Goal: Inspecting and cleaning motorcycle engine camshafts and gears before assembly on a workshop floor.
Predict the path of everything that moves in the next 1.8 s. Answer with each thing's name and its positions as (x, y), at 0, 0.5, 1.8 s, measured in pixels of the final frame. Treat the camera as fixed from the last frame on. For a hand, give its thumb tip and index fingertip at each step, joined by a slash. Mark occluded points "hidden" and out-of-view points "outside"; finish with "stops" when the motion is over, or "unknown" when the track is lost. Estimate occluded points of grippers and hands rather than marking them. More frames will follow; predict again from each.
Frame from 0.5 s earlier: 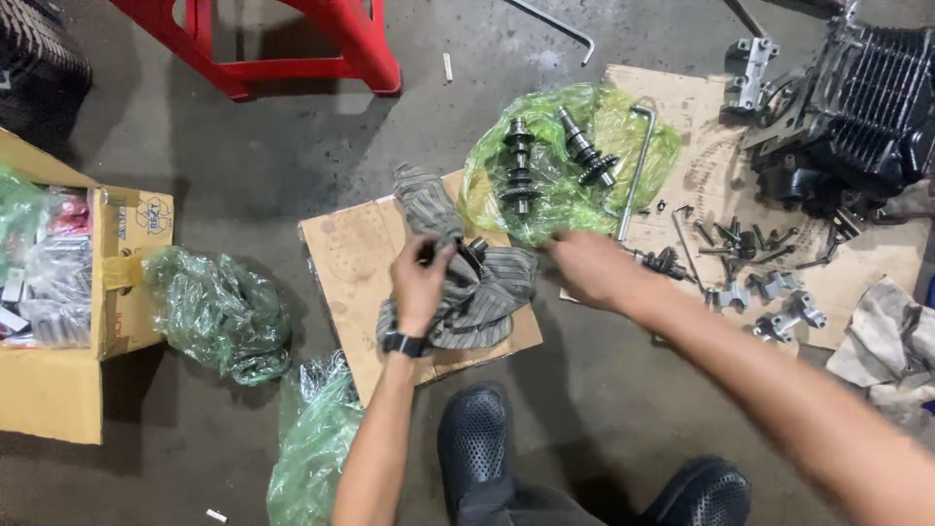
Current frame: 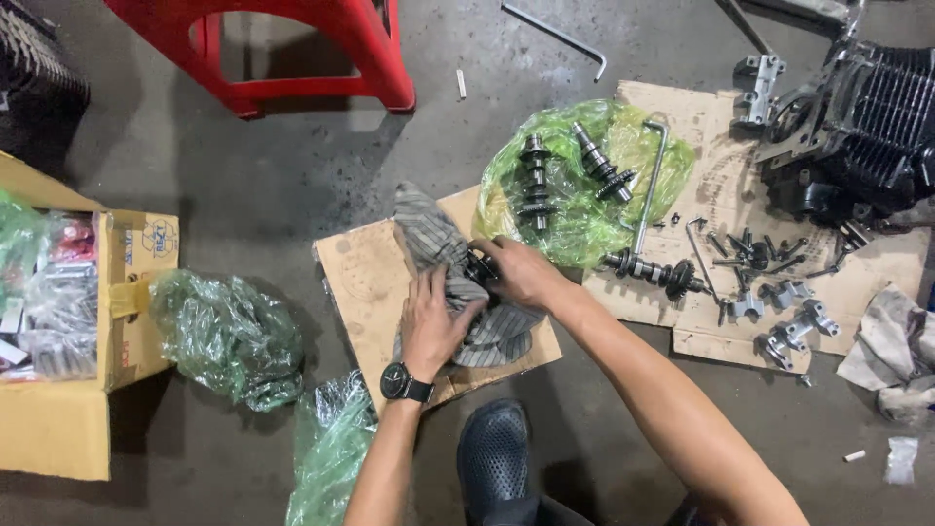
steel camshaft: (481, 267) (530, 278) (553, 311)
left hand: (472, 298)/(442, 264) (438, 312)/(422, 279) (568, 334)/(546, 308)
right hand: (493, 289)/(475, 240) (538, 305)/(578, 260) (874, 355)/(757, 315)

